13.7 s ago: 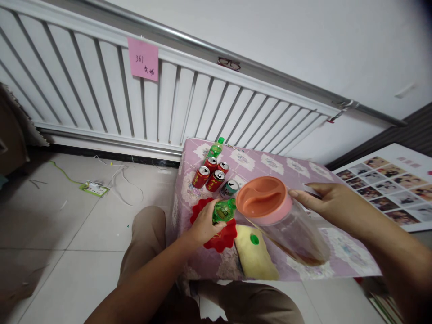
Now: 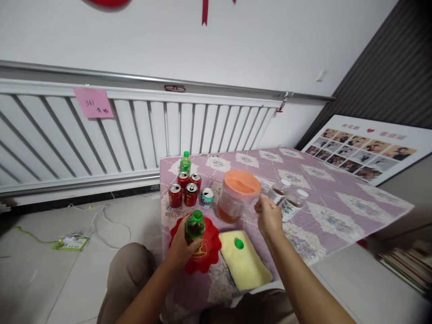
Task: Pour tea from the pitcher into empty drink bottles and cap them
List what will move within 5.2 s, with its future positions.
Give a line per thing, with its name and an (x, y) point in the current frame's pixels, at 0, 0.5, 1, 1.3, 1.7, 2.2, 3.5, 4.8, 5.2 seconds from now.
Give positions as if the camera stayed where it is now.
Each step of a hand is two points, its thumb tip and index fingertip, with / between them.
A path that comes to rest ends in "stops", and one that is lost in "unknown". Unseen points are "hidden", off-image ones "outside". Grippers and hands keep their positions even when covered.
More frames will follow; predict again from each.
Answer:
green bottle cap: (239, 243) (239, 243) (238, 244) (238, 246) (233, 242) (211, 218) (199, 214) stops
right hand: (260, 193)/(259, 206) (256, 205)/(251, 209) (239, 248)/(243, 236) (240, 250)/(238, 240) (233, 247)/(230, 236) (211, 224)/(206, 215) (200, 216)/(190, 216) (195, 219)/(195, 217) (198, 217)/(192, 219)

